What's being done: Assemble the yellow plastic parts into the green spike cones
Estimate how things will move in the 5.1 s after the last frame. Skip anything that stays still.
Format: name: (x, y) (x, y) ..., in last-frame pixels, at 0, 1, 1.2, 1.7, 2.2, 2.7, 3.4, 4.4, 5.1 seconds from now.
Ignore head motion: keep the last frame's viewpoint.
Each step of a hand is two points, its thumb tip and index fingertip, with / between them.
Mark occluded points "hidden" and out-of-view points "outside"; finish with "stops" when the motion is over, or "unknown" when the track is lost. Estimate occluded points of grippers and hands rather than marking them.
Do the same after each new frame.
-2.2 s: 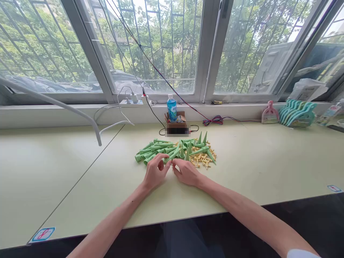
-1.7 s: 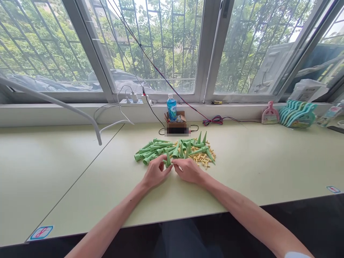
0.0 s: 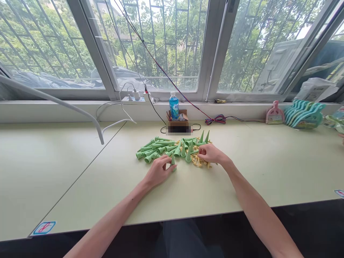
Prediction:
small yellow plastic part: (199, 156) (176, 162) (176, 159) (178, 157) (176, 158) (178, 158) (175, 160) (176, 157) (176, 156)
left hand: (175, 165)/(171, 169) (172, 160)/(167, 167) (171, 159)/(166, 166) (173, 161)/(171, 166) (174, 162)/(170, 165) (175, 164)/(170, 157) (173, 162)/(169, 170) (172, 159)/(173, 160) (171, 157)/(171, 157)
right hand: (199, 155)/(202, 157) (176, 164)/(177, 164) (177, 160)/(177, 163) (180, 156)/(179, 161) (177, 159)/(177, 162) (179, 158)/(178, 160) (177, 160)/(176, 162) (178, 157)/(178, 158) (178, 158)/(178, 159)

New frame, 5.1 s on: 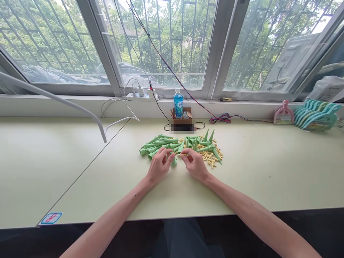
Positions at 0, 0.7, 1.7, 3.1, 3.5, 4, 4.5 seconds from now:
left hand: (174, 155)/(174, 154) (177, 158)/(172, 159) (177, 157)/(172, 160) (176, 157)/(174, 163) (177, 157)/(174, 164) (176, 159)/(173, 165) (175, 158)/(173, 167)
right hand: (181, 155)/(181, 156) (181, 155)/(181, 156) (181, 156)/(181, 156) (179, 160)/(179, 162) stops

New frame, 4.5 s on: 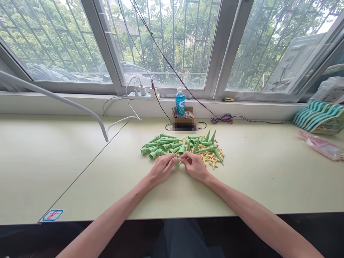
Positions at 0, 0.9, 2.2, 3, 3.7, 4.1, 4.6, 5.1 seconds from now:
green plastic spike cone: (177, 162) (178, 157) (180, 161) (179, 159) (178, 158) (179, 158) (178, 155) (179, 153)
left hand: (176, 157)/(174, 167) (176, 153)/(178, 156) (181, 161)/(180, 151) (179, 160)/(179, 150) (179, 160)/(177, 150) (180, 160)/(178, 152) (179, 159)/(177, 154) (175, 151)/(176, 163)

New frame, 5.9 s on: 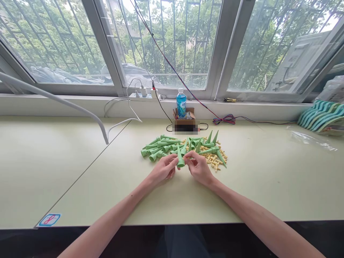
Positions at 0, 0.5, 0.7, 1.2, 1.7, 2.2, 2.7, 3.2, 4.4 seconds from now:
left hand: (181, 158)/(182, 162) (181, 163)/(184, 160) (181, 162)/(184, 160) (178, 155)/(180, 164) (179, 158)/(182, 156) (180, 159)/(178, 155) (180, 157)/(176, 156) (180, 159)/(177, 151) (177, 154)/(184, 165)

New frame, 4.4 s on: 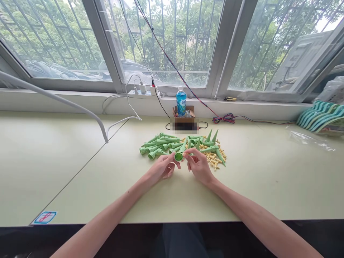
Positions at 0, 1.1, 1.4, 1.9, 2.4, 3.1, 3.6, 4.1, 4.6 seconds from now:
left hand: (176, 152)/(182, 163) (182, 160)/(184, 155) (181, 160)/(184, 155) (182, 162)/(182, 158) (181, 162)/(182, 158) (179, 158)/(181, 147) (179, 154)/(182, 158) (181, 160)/(179, 152) (180, 161)/(178, 152)

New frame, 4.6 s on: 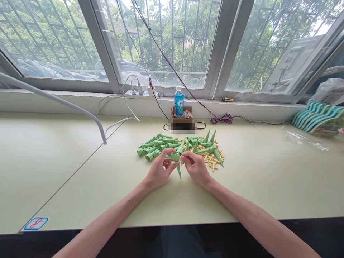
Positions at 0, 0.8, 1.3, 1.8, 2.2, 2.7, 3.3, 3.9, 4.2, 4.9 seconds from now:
left hand: (178, 162)/(176, 153) (171, 150)/(171, 155) (172, 151)/(178, 174) (174, 154)/(175, 170) (178, 160)/(182, 154) (178, 162)/(182, 153) (176, 161)/(182, 150) (178, 155)/(176, 158) stops

